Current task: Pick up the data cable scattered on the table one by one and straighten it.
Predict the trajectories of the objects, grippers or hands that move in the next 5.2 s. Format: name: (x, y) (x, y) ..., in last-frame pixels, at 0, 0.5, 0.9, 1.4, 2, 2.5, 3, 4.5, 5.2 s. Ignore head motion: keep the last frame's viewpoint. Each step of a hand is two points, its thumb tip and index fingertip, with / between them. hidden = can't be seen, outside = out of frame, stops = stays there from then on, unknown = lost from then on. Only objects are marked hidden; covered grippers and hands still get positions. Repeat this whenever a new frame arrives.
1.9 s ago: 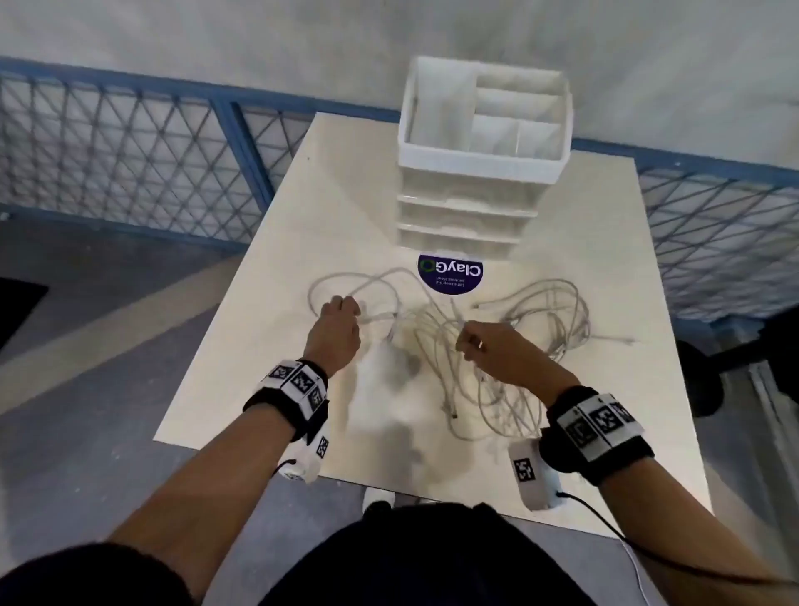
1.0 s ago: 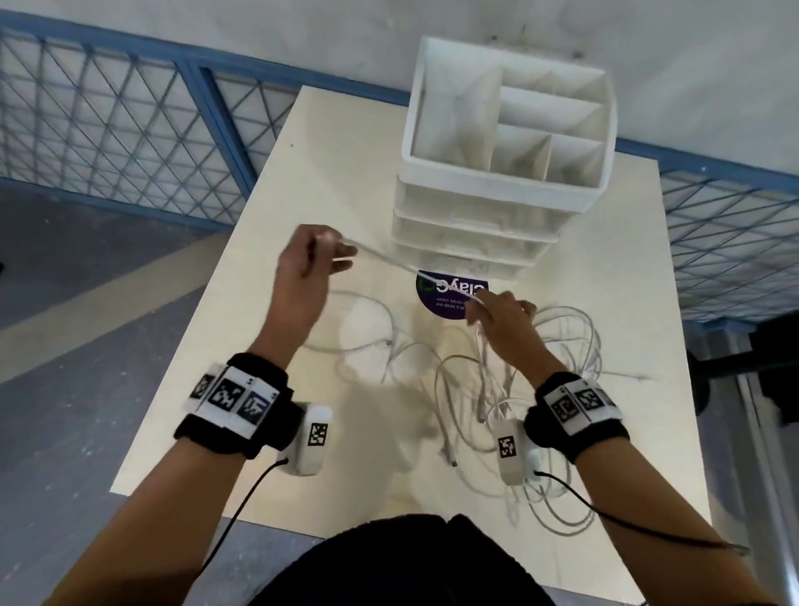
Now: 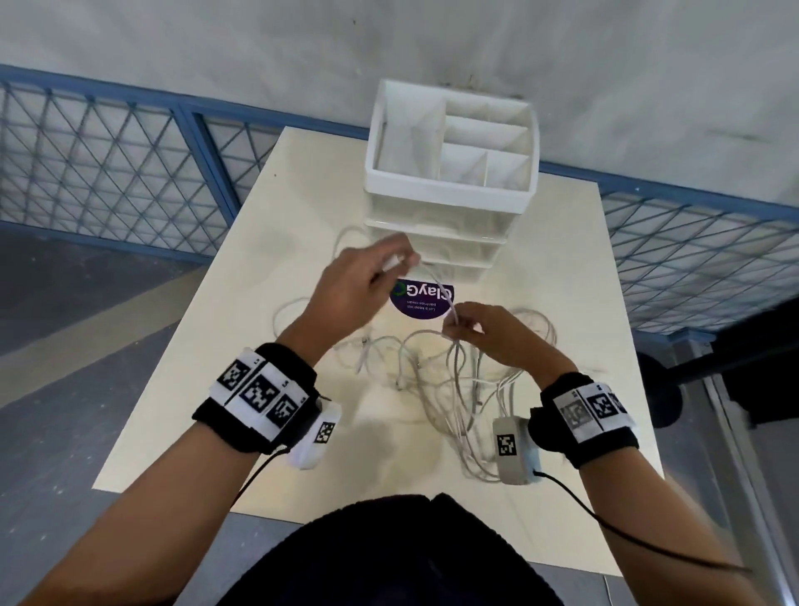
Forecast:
white data cable bunch: (437, 277) (403, 287) (470, 240) (442, 249) (481, 214) (469, 309) (464, 258) (307, 419) (390, 346)
left hand: (415, 258)/(413, 266) (337, 256)/(330, 228) (461, 241)/(446, 270) (392, 201)/(389, 232) (343, 295)/(332, 303) (465, 280)/(472, 253) (419, 215)/(419, 228) (320, 359)/(323, 391) (398, 287)/(418, 293)
right hand: (447, 331)/(448, 335) (481, 307)/(475, 312) (494, 257)/(487, 258) (490, 314)/(480, 327) (577, 189)/(567, 211) (469, 283)/(478, 308) (498, 356)/(494, 346) (452, 401)/(448, 393) (468, 276)/(456, 288)

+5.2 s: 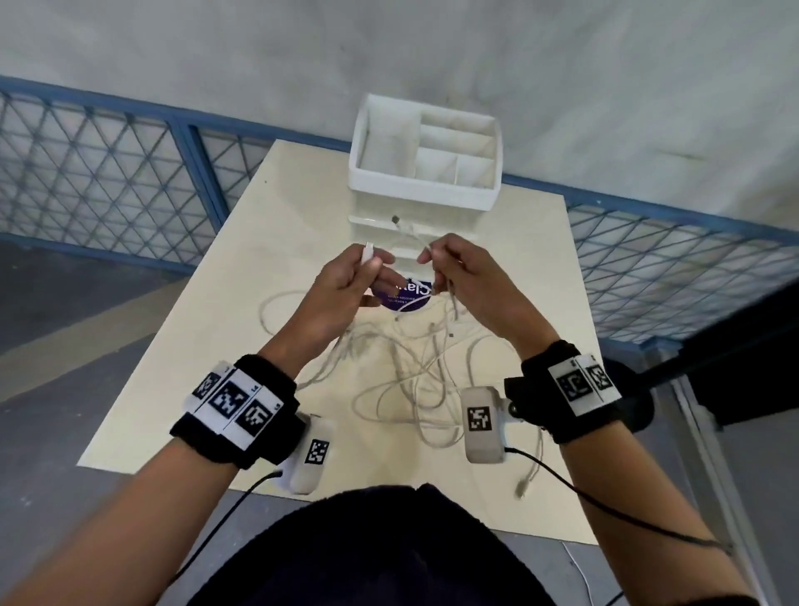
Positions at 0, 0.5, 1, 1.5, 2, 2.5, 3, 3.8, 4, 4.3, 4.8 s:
white data cable bunch: (368, 312) (399, 314) (377, 280) (398, 246) (402, 305) (438, 260) (447, 418) (399, 437) (370, 446) (345, 415) (369, 361)
left hand: (375, 258)/(392, 263) (399, 228)/(406, 248) (279, 155)/(296, 186) (393, 217)/(389, 240) (347, 255)/(333, 231) (381, 255)/(355, 276) (391, 416)/(348, 414) (383, 435)/(352, 445) (383, 406)/(356, 414) (354, 338)/(349, 356) (378, 267)/(385, 283)
right hand: (437, 252)/(426, 263) (399, 270)/(385, 287) (453, 280)/(474, 307) (432, 215)/(452, 259) (463, 253)/(490, 282) (502, 245)/(536, 280) (538, 401)/(561, 427) (402, 347)/(386, 334) (398, 348)/(372, 339) (373, 313)/(367, 308) (384, 269)/(390, 265)

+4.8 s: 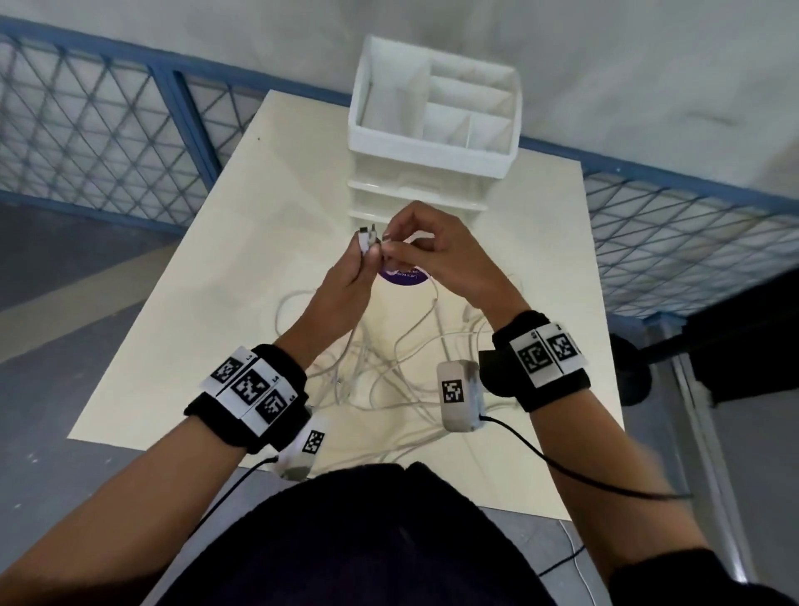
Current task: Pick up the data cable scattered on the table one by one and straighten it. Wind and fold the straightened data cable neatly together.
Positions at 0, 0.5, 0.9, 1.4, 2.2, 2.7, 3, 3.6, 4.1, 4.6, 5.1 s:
white data cable bunch: (368, 344) (364, 298) (350, 266) (412, 268) (436, 217) (389, 197) (418, 242) (408, 219) (429, 219) (425, 199) (419, 352)
left hand: (379, 241)/(387, 259) (379, 173)/(395, 201) (255, 113)/(277, 145) (398, 266)/(374, 281) (408, 195)/(395, 206) (282, 201)/(256, 211) (437, 257)/(438, 191) (333, 162)/(301, 203) (320, 182)/(284, 226) (319, 179)/(286, 227) (366, 316)/(315, 309)
right hand: (386, 244)/(393, 239) (403, 216)/(341, 235) (420, 264)/(439, 302) (409, 278)/(425, 290) (409, 248)/(410, 246) (502, 232)/(508, 277) (437, 222)/(470, 257) (495, 241)/(517, 283) (584, 219)/(565, 264) (548, 207)/(548, 224) (520, 333)/(536, 370)

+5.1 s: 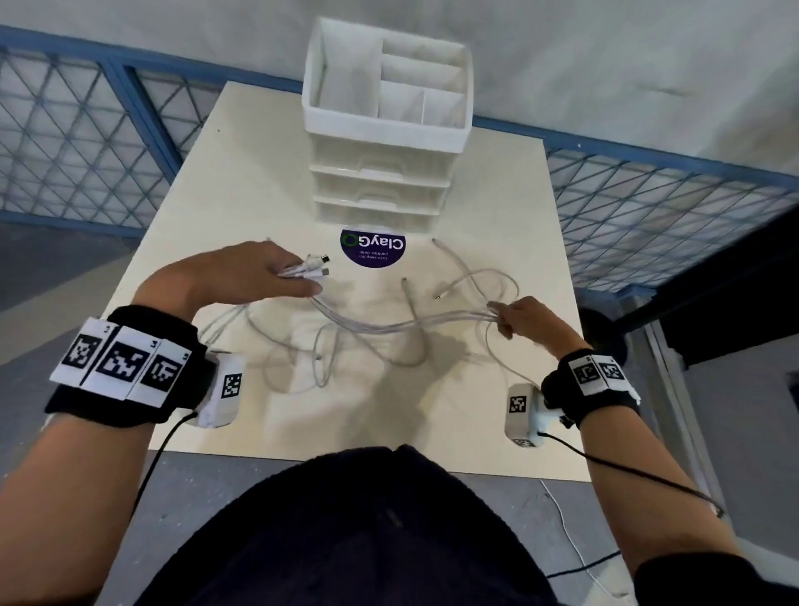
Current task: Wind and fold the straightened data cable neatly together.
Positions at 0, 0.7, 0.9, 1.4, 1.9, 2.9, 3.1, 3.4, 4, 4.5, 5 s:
white data cable bunch: (387, 326) (386, 355) (387, 346) (351, 307) (353, 253) (363, 261) (403, 257) (407, 257) (404, 231) (403, 206) (410, 211)
left hand: (329, 290)/(276, 286) (361, 333)/(322, 331) (365, 318)/(336, 322) (370, 204)/(365, 228) (360, 160)/(374, 190) (360, 214)/(341, 212) (414, 280)/(386, 275) (426, 279)/(398, 276) (344, 231)/(334, 240) (308, 197)/(296, 215) (353, 208)/(336, 223)
right hand: (487, 304)/(504, 337) (443, 306)/(436, 304) (422, 265)/(421, 262) (381, 190)/(381, 185) (409, 148)/(363, 185) (417, 224)/(452, 261) (406, 203)/(445, 249) (413, 196)/(443, 250) (450, 265)/(453, 254) (528, 219)/(533, 210) (452, 283)/(485, 200)

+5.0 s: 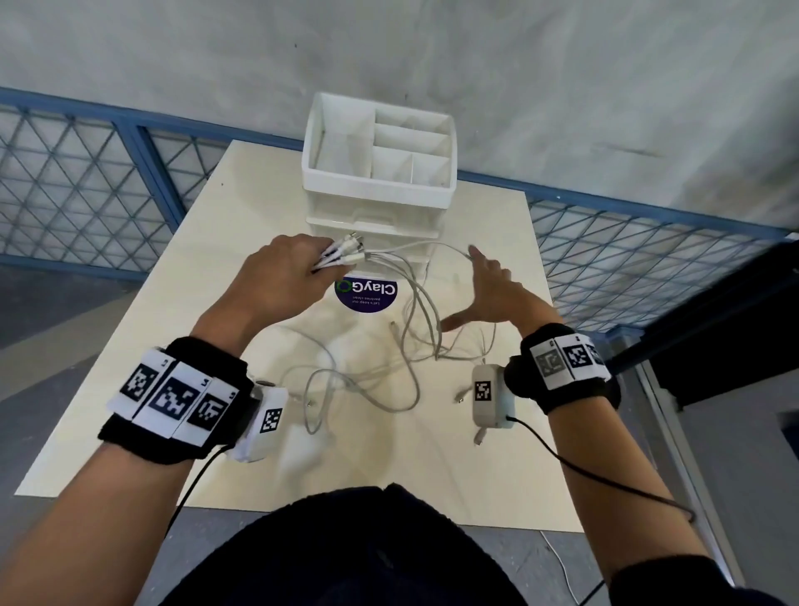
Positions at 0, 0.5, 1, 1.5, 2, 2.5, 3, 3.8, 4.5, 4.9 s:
white data cable bunch: (399, 265) (389, 256) (395, 244) (387, 240) (364, 211) (399, 252) (399, 299) (379, 417) (359, 372) (310, 313)
white data cable: (337, 374) (337, 374) (337, 374) (337, 374) (337, 374) (337, 374) (337, 374) (337, 374) (372, 325) (349, 302)
left hand: (347, 262)/(331, 276) (341, 241)/(329, 259) (305, 219)/(285, 232) (263, 204)/(245, 217) (267, 192)/(249, 208) (338, 253)/(324, 268) (319, 308)/(303, 325) (317, 430)/(262, 441) (325, 355)/(287, 365) (323, 226)/(340, 248)
right hand: (441, 330)/(471, 251) (415, 277)/(412, 307) (478, 287)/(487, 302) (520, 271)/(538, 284) (519, 293)/(534, 288) (408, 311)/(384, 296) (461, 283)/(474, 335) (465, 387)/(473, 394) (400, 277)/(399, 278) (346, 282)/(354, 282)

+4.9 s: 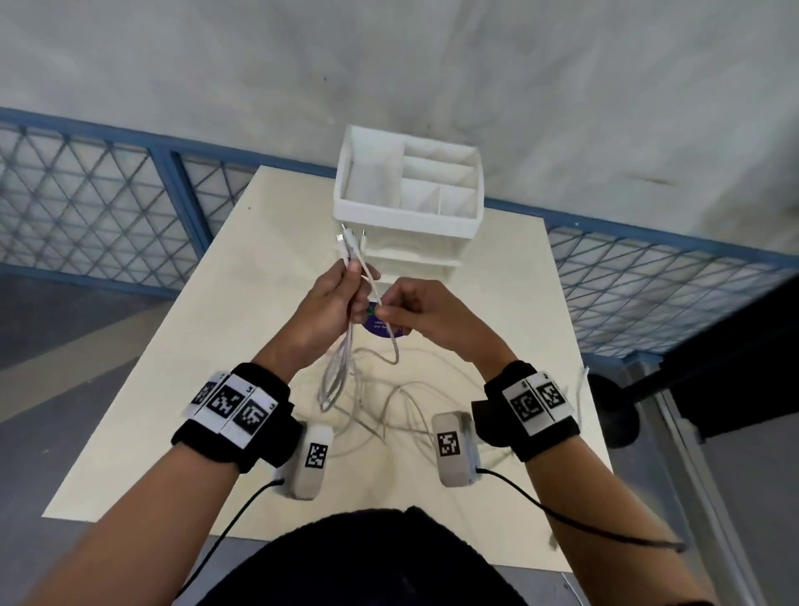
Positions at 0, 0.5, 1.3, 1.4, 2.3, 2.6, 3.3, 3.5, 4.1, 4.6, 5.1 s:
white data cable bunch: (343, 344) (368, 319) (375, 348) (382, 334) (402, 279) (366, 358) (345, 347) (338, 340) (366, 278) (411, 258) (370, 261)
left hand: (359, 258)/(375, 281) (368, 248)/(388, 266) (400, 321)/(377, 301) (413, 329)/(396, 333) (318, 291)/(301, 305) (321, 254)/(323, 297) (354, 268)/(365, 295) (355, 251)/(355, 287) (308, 306)/(312, 304) (372, 281)/(367, 330) (357, 259)/(371, 288)
right hand: (379, 313)/(387, 314) (357, 329)/(351, 312) (426, 278)/(456, 306) (407, 273)/(441, 299) (533, 306)/(547, 338) (469, 339)/(473, 353) (352, 242)/(341, 241) (369, 219)/(352, 207) (387, 269)/(403, 297) (412, 232)/(429, 268) (385, 264)/(382, 298)

